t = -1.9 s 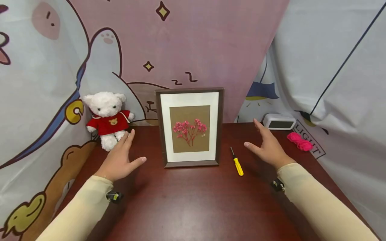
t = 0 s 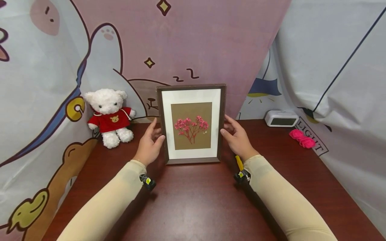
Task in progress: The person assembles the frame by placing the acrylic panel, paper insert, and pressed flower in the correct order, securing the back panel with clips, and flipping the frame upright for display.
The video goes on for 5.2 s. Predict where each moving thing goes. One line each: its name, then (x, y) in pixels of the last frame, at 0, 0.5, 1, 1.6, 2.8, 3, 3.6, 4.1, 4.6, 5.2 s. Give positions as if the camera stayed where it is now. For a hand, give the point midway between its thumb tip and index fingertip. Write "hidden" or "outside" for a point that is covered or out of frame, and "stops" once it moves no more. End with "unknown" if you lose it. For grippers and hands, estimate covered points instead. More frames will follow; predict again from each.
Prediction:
brown wooden picture frame: (192, 125) (192, 125) (191, 126) (191, 124) (193, 122) (194, 124) (194, 125) (195, 126) (196, 134) (195, 137)

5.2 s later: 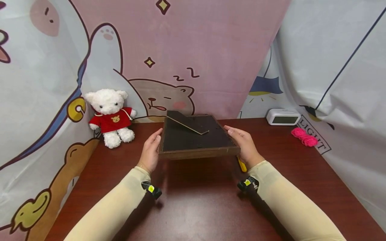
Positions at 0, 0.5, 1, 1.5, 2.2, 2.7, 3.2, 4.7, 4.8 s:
brown wooden picture frame: (196, 137) (195, 140) (198, 147) (199, 154) (200, 159) stops
yellow-handled screwdriver: (241, 163) (241, 163) (241, 163) (241, 163) hidden hidden hidden (231, 142) (226, 146)
left hand: (165, 132) (167, 136) (171, 146) (174, 153) (175, 158) (175, 159) (174, 159) (180, 175) (180, 175)
right hand: (231, 128) (228, 135) (229, 144) (230, 150) (230, 153) (228, 155) (230, 151) (239, 134) (231, 138)

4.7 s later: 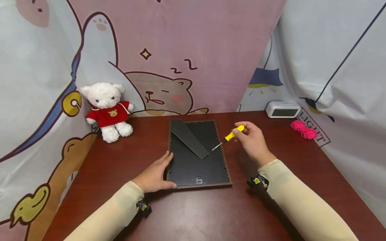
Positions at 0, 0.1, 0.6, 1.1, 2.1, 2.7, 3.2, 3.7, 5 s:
yellow-handled screwdriver: (229, 137) (224, 142) (207, 158) (206, 159) (205, 159) (204, 159) stops
right hand: (237, 128) (230, 132) (208, 147) (205, 146) (204, 146) (202, 147) (201, 146) (201, 147) (201, 150)

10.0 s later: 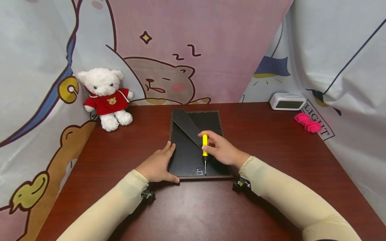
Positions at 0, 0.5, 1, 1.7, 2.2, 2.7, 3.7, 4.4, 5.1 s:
yellow-handled screwdriver: (205, 154) (207, 155) (207, 156) (208, 157) (208, 163) (209, 167) stops
right hand: (205, 142) (207, 143) (207, 144) (208, 146) (209, 156) (211, 160) (210, 159) (210, 160) (211, 162)

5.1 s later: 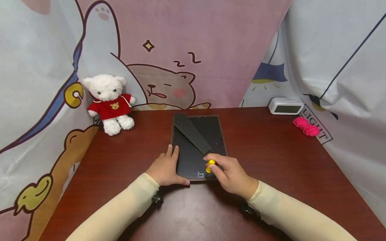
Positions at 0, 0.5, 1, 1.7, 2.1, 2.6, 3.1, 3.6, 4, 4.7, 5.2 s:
brown wooden picture frame: (199, 148) (199, 148) (199, 148) (197, 144) (196, 139) stops
yellow-handled screwdriver: (209, 169) (209, 170) (210, 169) (208, 160) (207, 153) (207, 150) (206, 145) (205, 143) (204, 143) (203, 146) (203, 149)
left hand: (188, 164) (188, 163) (188, 164) (186, 160) (185, 154) stops
right hand: (211, 163) (211, 165) (211, 164) (210, 150) (209, 143) (209, 140) (209, 134) (207, 131) (204, 131) (203, 136) (203, 141)

